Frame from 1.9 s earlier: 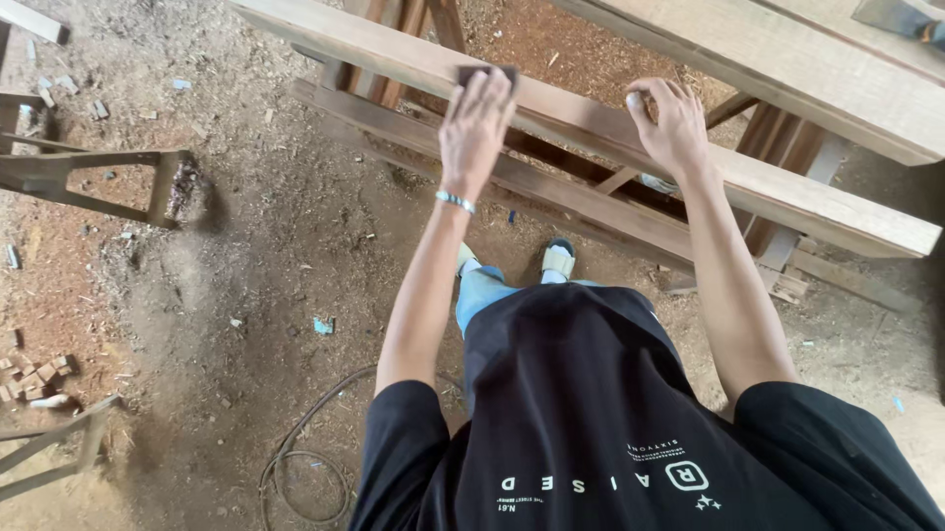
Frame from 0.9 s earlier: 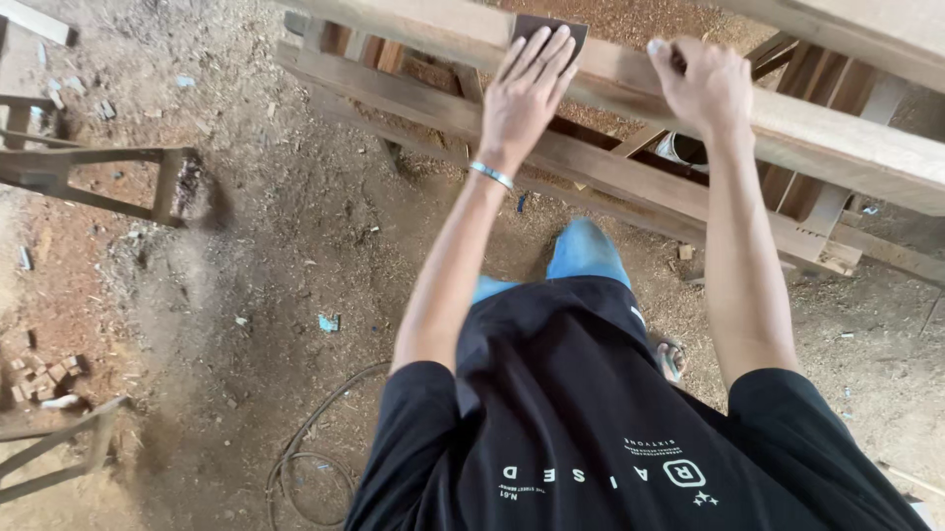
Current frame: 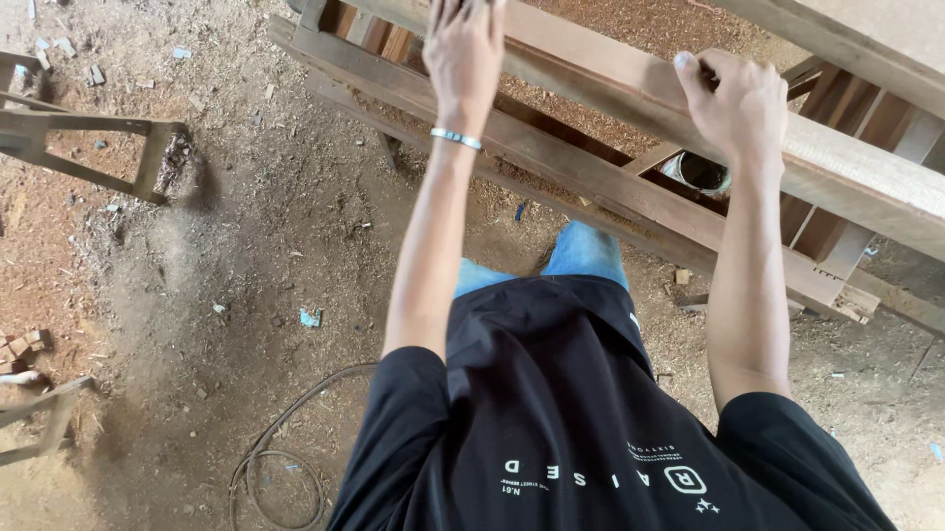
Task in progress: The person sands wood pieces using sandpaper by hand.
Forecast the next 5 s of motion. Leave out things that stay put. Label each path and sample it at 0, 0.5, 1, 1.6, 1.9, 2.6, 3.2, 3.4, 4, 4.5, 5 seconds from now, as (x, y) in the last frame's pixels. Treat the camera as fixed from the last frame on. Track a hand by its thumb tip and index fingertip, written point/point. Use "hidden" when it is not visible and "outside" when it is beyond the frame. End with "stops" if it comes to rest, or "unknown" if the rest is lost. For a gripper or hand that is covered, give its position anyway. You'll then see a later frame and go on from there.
dark sandpaper piece: (443, 18) outside (540, 35) (550, 44) (528, 14) (584, 41) (643, 113) (656, 125) (698, 154) (722, 171) (693, 185)
long pale wooden plank: (628, 81) (620, 73) (622, 73) (624, 90) (612, 86) (640, 107) (636, 130) (643, 136) (690, 146) (683, 163) (652, 168)
left hand: (513, 6)/outside (486, 32)/(486, 3) (545, 74)/(555, 37) (559, 88)/(569, 55) (567, 37)/(558, 11) (600, 79)/(599, 46) (660, 142)/(662, 110) (666, 169)/(680, 124) (651, 125)/(665, 108) (628, 178)/(654, 116) (609, 169)/(641, 129)
right hand: (684, 61)/(694, 82) (683, 60)/(695, 77) (690, 66)/(698, 76) (685, 73)/(694, 88) (676, 70)/(687, 81) (687, 73)/(688, 105) (700, 92)/(688, 94) (700, 112)/(701, 101) (659, 169)/(704, 124) (677, 186)/(712, 143) (660, 198)/(688, 165)

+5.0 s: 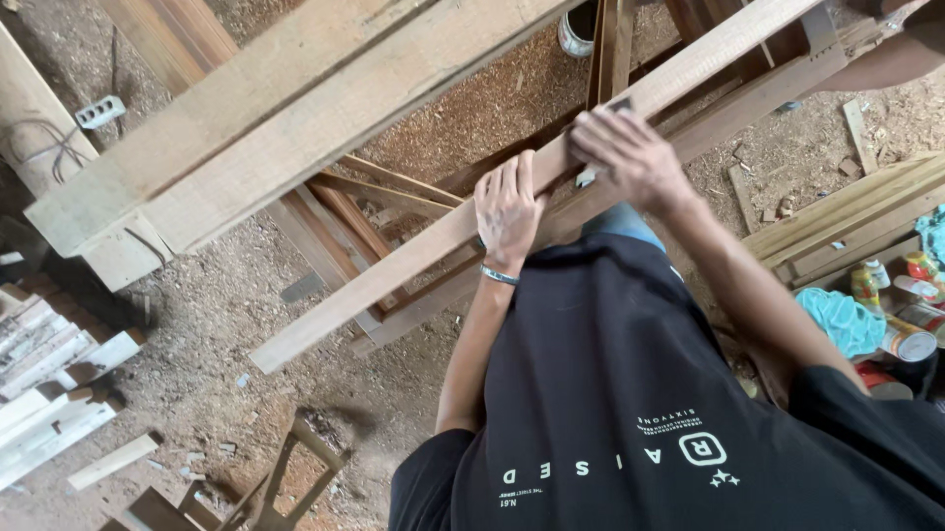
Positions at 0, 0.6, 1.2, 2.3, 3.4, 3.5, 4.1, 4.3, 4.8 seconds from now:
dark sandpaper piece: (596, 130) (619, 108) (606, 110) (560, 123) (570, 120) (571, 122) (555, 128) (652, 82) (702, 43)
long pale wooden plank: (561, 158) (555, 138) (558, 132) (545, 139) (528, 130) (531, 130) (508, 141) (536, 133) (541, 138)
left hand: (538, 187)/(525, 150) (545, 172)/(519, 140) (552, 170)/(498, 155) (528, 151)/(520, 133) (526, 150)/(503, 126) (526, 150)/(501, 125) (522, 153)/(507, 123) (548, 156)/(503, 135) (515, 151)/(509, 142)
right hand: (587, 161)/(578, 125) (607, 142)/(593, 107) (594, 153)/(579, 111) (547, 156)/(534, 113) (552, 151)/(546, 107) (551, 154)/(544, 109) (569, 147)/(541, 129) (646, 108)/(622, 84) (704, 78)/(677, 52)

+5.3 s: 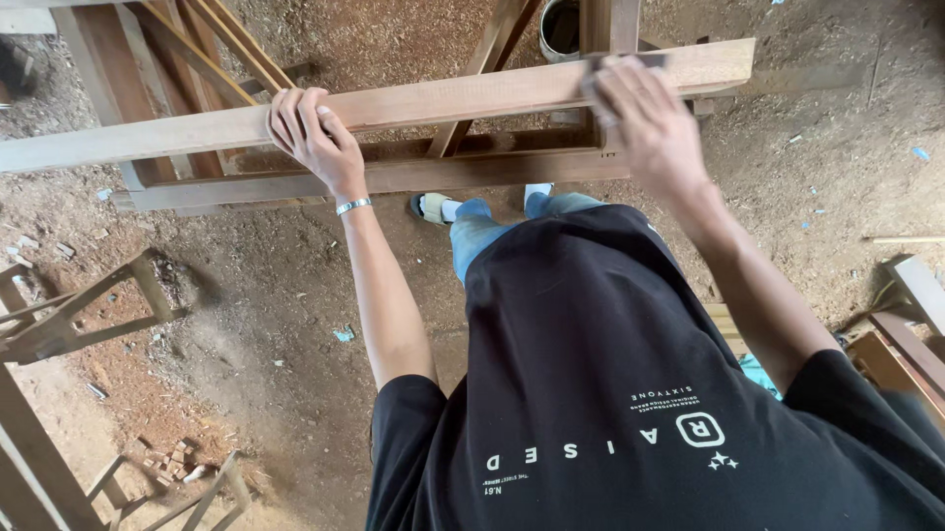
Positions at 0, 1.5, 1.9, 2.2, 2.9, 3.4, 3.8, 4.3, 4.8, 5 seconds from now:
dark sandpaper piece: (620, 77) (416, 125) (415, 139) (320, 190) (238, 157) (181, 123) (167, 123) (181, 133) (147, 148) (115, 176)
long pale wooden plank: (391, 106) (358, 141) (354, 144) (319, 143) (319, 143) (306, 111) (338, 109) (327, 130) (328, 132) (310, 143)
left hand: (319, 109)/(323, 95) (291, 148)/(285, 138) (312, 164)/(267, 140) (337, 206)/(288, 169) (250, 171)/(228, 138) (213, 135)/(187, 112) (192, 146)/(182, 122) (201, 149)/(181, 125) (181, 170)/(147, 145) (137, 189)/(119, 169)
right hand: (608, 101)/(605, 70) (407, 154)/(398, 119) (405, 162)/(393, 126) (327, 197)/(323, 182) (269, 105)/(259, 101) (245, 97)/(265, 100) (226, 109)/(242, 109) (210, 133)/(226, 128) (261, 124)/(292, 126) (267, 139)/(292, 138)

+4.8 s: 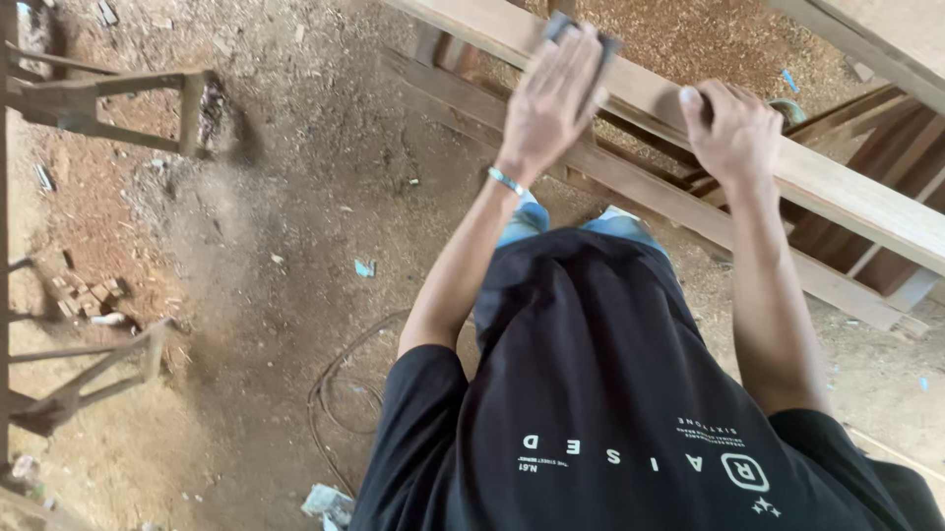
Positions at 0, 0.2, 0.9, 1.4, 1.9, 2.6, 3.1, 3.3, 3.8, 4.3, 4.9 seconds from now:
dark sandpaper piece: (580, 44) (527, 51) (517, 46) (601, 35) (476, 8) (561, 42) (531, 10) outside (496, 4) (490, 12) outside
long pale wooden plank: (709, 130) (687, 129) (699, 132) (731, 119) (729, 114) (783, 141) (761, 131) (753, 129) (776, 151) (773, 143) (765, 146)
left hand: (591, 87)/(583, 41) (538, 77)/(539, 46) (533, 77)/(530, 40) (617, 63)/(615, 25) (511, 34)/(491, 1) (557, 69)/(566, 30) (549, 50)/(540, 3) (496, 38)/outside (508, 50)/(503, 12) (500, 46)/(494, 9) (483, 34)/outside
right hand: (692, 91)/(698, 108) (705, 113)/(708, 122) (692, 102)/(702, 110) (656, 108)/(695, 57) (699, 109)/(721, 80) (767, 55)/(751, 78) (759, 69)/(751, 96) (768, 75)/(746, 79) (757, 81)/(736, 94) stops

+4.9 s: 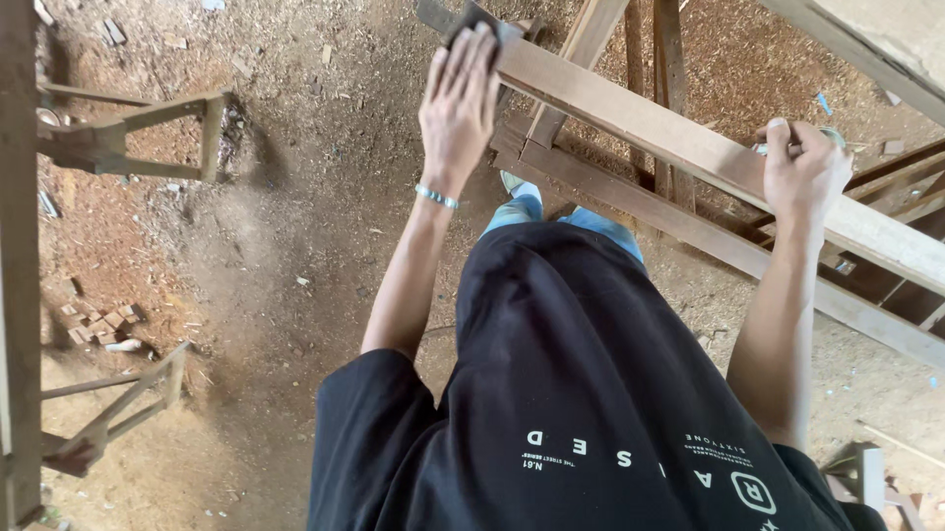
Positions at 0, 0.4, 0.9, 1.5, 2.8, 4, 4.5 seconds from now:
dark sandpaper piece: (481, 31) (541, 41) (450, 53) (462, 19) (507, 57) (500, 35) (510, 54)
long pale wooden plank: (790, 192) (792, 186) (794, 195) (798, 192) (849, 217) (892, 224) (787, 205)
left hand: (504, 74)/(497, 36) (545, 75)/(543, 35) (466, 83)/(452, 46) (473, 62)/(468, 29) (531, 92)/(512, 51) (524, 72)/(507, 40) (523, 84)/(514, 43)
right hand: (784, 128)/(766, 140) (791, 126)/(770, 134) (792, 127)/(772, 137) (790, 124)/(773, 135) (771, 126)/(759, 155) (795, 124)/(774, 118) (874, 160)/(854, 144)

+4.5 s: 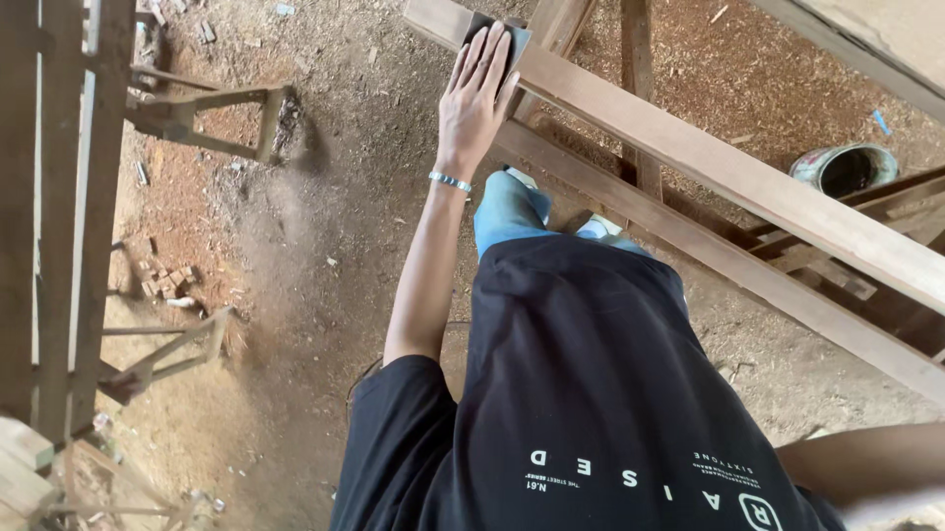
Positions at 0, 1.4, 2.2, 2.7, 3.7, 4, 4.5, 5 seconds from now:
dark sandpaper piece: (495, 44) (624, 139) (699, 153) (624, 184) (570, 95) (727, 165) (631, 155) (610, 183)
long pale wooden plank: (753, 184) (754, 182) (747, 195) (767, 222) (709, 174) (729, 153) (771, 244) (833, 328)
left hand: (509, 73)/(498, 33) (595, 127)/(612, 120) (444, 38)/(433, 7) (523, 119)/(520, 53) (523, 110)/(516, 55) (521, 103)/(514, 46) (536, 154)/(555, 92) (538, 200)/(566, 139)
right hand: (866, 139)/(849, 124) (626, 138)/(623, 89) (702, 126)/(722, 114) (607, 188)/(640, 158) (567, 94)/(593, 98) (701, 167)/(760, 155) (617, 161)/(664, 148) (576, 212)/(589, 167)

